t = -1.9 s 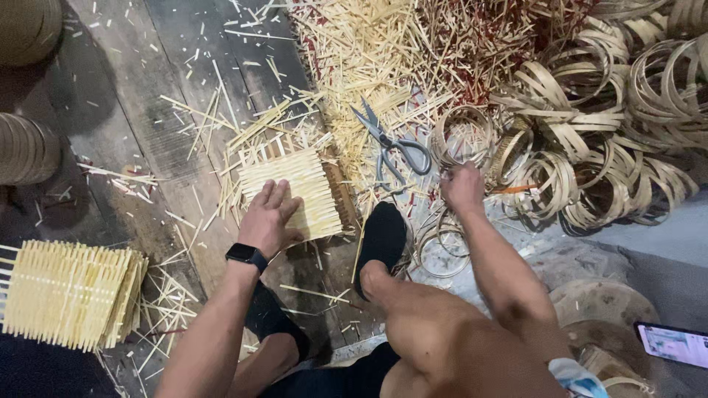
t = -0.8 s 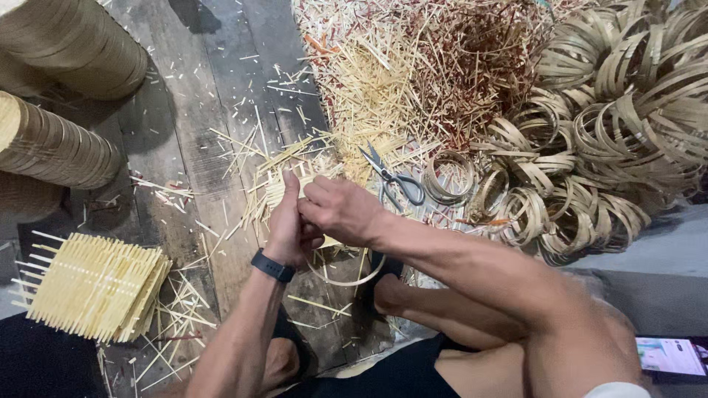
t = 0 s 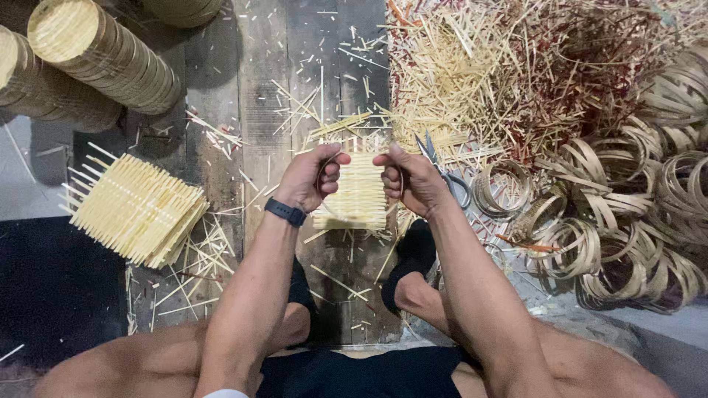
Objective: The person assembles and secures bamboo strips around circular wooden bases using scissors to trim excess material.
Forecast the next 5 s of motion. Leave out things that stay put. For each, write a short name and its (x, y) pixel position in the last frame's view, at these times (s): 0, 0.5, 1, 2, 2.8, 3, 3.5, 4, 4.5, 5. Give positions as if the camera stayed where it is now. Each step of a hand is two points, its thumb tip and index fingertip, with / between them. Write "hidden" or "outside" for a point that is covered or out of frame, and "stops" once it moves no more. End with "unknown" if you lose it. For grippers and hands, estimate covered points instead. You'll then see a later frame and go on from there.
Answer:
woven bamboo mat: (352, 188) (352, 188) (352, 188) (352, 188) (352, 188) (352, 188) (352, 172) (354, 166) (358, 170) (368, 180)
thin bamboo ring: (361, 186) (357, 188) (350, 179) (350, 190) (349, 192) (349, 196) stops
left hand: (335, 145)/(340, 158) (331, 144)/(329, 159) (320, 161)/(318, 164) (325, 186)/(318, 184) (322, 186)/(316, 187) (322, 187)/(316, 187) (351, 170)/(351, 163) (350, 166)/(349, 167) (350, 165)/(342, 162) (330, 182)/(325, 180)
right hand: (396, 147)/(380, 165) (384, 153)/(379, 177) (378, 173)/(377, 171) (378, 182)/(380, 180) (375, 187)/(380, 182) (376, 189)/(380, 186) (345, 216)/(346, 232) (371, 182)/(376, 189) (367, 168)/(376, 178) (342, 165)/(354, 169)

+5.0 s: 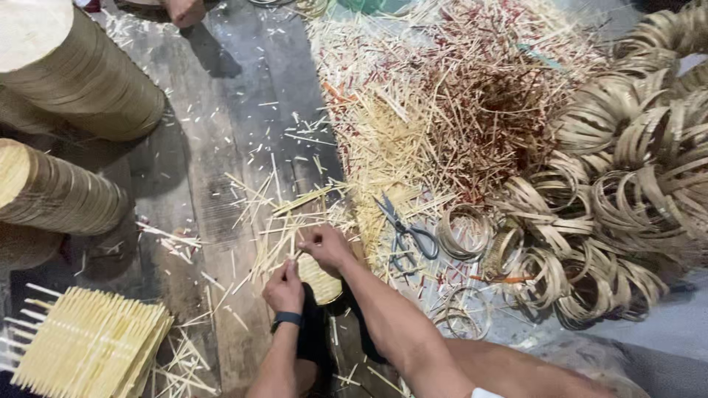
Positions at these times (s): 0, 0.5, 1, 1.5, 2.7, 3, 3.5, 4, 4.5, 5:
metal scissors: (400, 229) (400, 229) (400, 229) (400, 229) (384, 260) (369, 254) (368, 247) stops
woven bamboo mat: (317, 275) (310, 282) (326, 232) hidden hidden (310, 237) (312, 234) (318, 234) stops
round wooden mold with block handle: hidden hidden (307, 239) (318, 263) (316, 255) (321, 254) (325, 254) stops
left hand: (292, 264)/(287, 263) (287, 264)/(286, 267) (313, 251)/(305, 245) (327, 280)/(311, 253) (325, 266)/(302, 241) (333, 265)/(321, 239) (341, 262)/(329, 238) (338, 278)/(341, 251) (342, 278)/(341, 252) (331, 276)/(326, 244)
right hand: (299, 247)/(312, 247) (294, 254)/(308, 254) (451, 199)/(462, 198) (401, 258)/(416, 238) (379, 276)/(396, 274) (377, 269)/(389, 255) (382, 256)/(389, 244) (389, 254)/(394, 243) stops

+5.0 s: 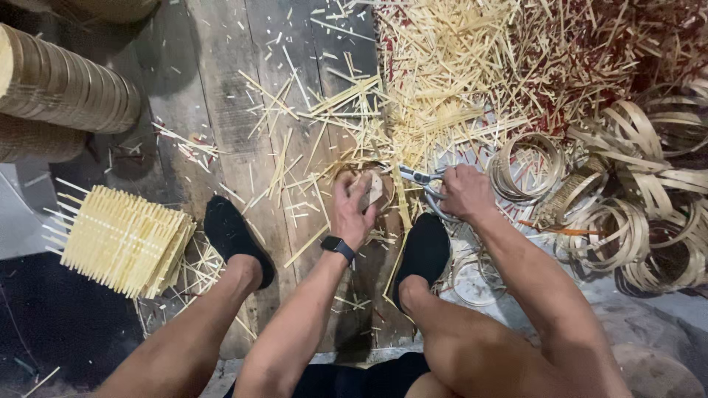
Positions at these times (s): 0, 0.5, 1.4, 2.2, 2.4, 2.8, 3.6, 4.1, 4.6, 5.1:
metal scissors: (423, 179) (422, 177) (422, 179) (415, 177) (461, 153) (509, 225) (452, 142) stops
round wooden mold with block handle: (367, 188) (367, 187) (364, 190) (364, 189) (363, 189) (363, 186) (364, 192) (377, 202) (380, 205) (377, 195)
left hand: (371, 207)/(368, 172) (362, 211)/(375, 180) (380, 215)/(374, 181) (368, 212)/(379, 193) (369, 209)/(378, 190) (383, 196)/(357, 162) (350, 166)/(344, 168) (369, 168)/(367, 168) (356, 200)/(353, 195) (354, 204)/(354, 197)
right hand: (443, 189)/(452, 180) (440, 188)/(451, 177) (440, 187)/(450, 177) (432, 186)/(443, 177) (463, 173)/(477, 169) (490, 235)/(516, 235) (445, 176)/(466, 160) (396, 185)/(399, 188) (403, 206)/(401, 209) (405, 205)/(408, 213)

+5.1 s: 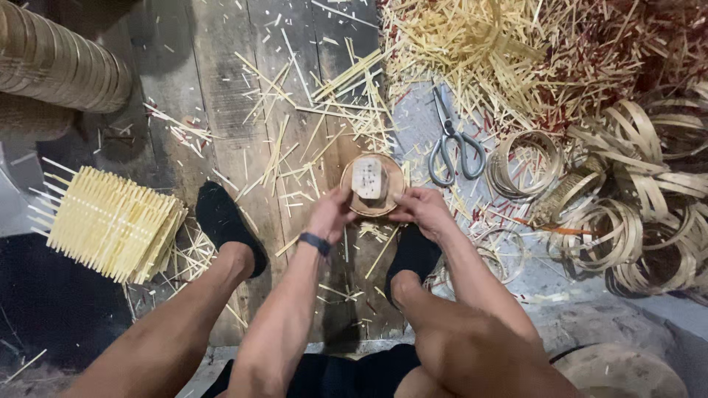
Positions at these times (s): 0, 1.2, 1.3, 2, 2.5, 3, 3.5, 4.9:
woven bamboo mat: hidden (347, 190) (340, 190) (318, 156) (209, 65) (218, 69) stops
thin bamboo ring: (372, 186) (347, 190) (340, 190) (318, 156) (209, 65) (218, 69) stops
round wooden mold with block handle: (370, 182) (384, 205) (395, 199) (407, 205) (410, 205) (368, 182) (373, 169) hidden
woven bamboo mat: (110, 223) (110, 223) (110, 223) (110, 223) (110, 223) (110, 223) (103, 218) (341, 170)
left hand: (346, 191)/(346, 185) (323, 164)/(329, 171) (307, 172)/(314, 173) (302, 188)/(308, 181) (225, 106)/(229, 98) (230, 131)/(217, 112) (165, 238)/(122, 211) (314, 180)/(307, 178)
right hand: (396, 194)/(399, 201) (379, 208)/(386, 191) (401, 203)/(401, 192) (419, 207)/(415, 197) (419, 206)/(412, 195) (384, 186)/(385, 167) (403, 187)/(403, 183) (372, 176)/(380, 169)

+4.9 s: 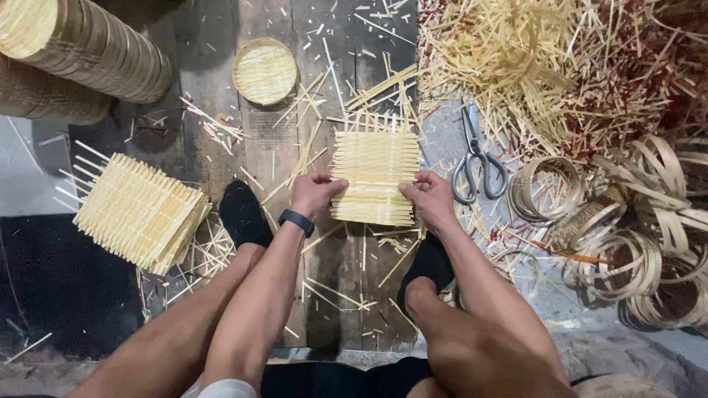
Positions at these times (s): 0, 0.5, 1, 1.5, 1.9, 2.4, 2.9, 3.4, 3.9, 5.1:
thin bamboo ring: hidden hidden (552, 188) (567, 196) (436, 237) (432, 249) (410, 209) (403, 211) (391, 176) (375, 176)
left hand: (343, 184)/(336, 182) (344, 183)/(331, 172) (306, 166)/(288, 154) (407, 171)/(406, 154) (427, 155)/(430, 209) (393, 159)/(397, 203) (385, 161)/(392, 179) (383, 158)/(379, 176) (359, 165)/(356, 160) (346, 174)/(336, 170)
right hand: (402, 186)/(410, 180) (483, 180)/(492, 175) (533, 196)/(531, 190) (558, 183)/(557, 176) (438, 212)/(433, 197) (416, 207)/(411, 194) (453, 181)/(435, 196) (443, 185)/(437, 203) (430, 172)/(432, 171) (405, 172)/(414, 176)

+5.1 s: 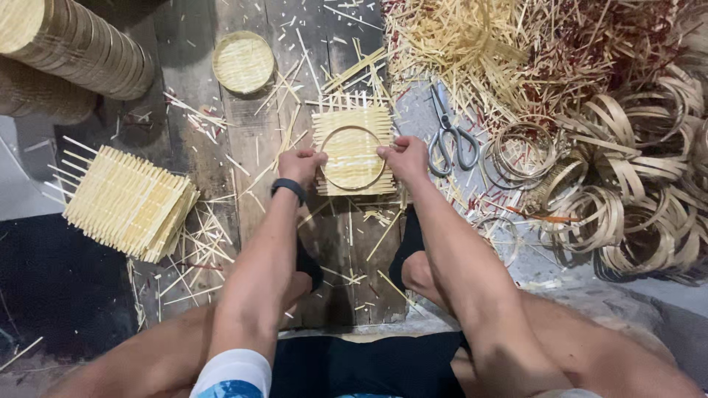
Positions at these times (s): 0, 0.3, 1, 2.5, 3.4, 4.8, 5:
round wooden mold with block handle: hidden hidden hidden hidden hidden (356, 126) (356, 151)
woven bamboo mat: (354, 150) (354, 150) (354, 150) (362, 148) (357, 156) (376, 136) (375, 137)
left hand: (325, 158)/(314, 157) (323, 158)/(317, 159) (322, 156)/(316, 154) (358, 129)/(357, 124) (353, 130)/(351, 132) (350, 154)/(354, 150) (345, 181)/(351, 164)
right hand: (381, 151)/(389, 155) (381, 155)/(387, 161) (380, 149)/(391, 137) (349, 188)/(350, 197) (372, 138)/(381, 147) (508, 161)/(518, 164) (463, 171)/(469, 166)

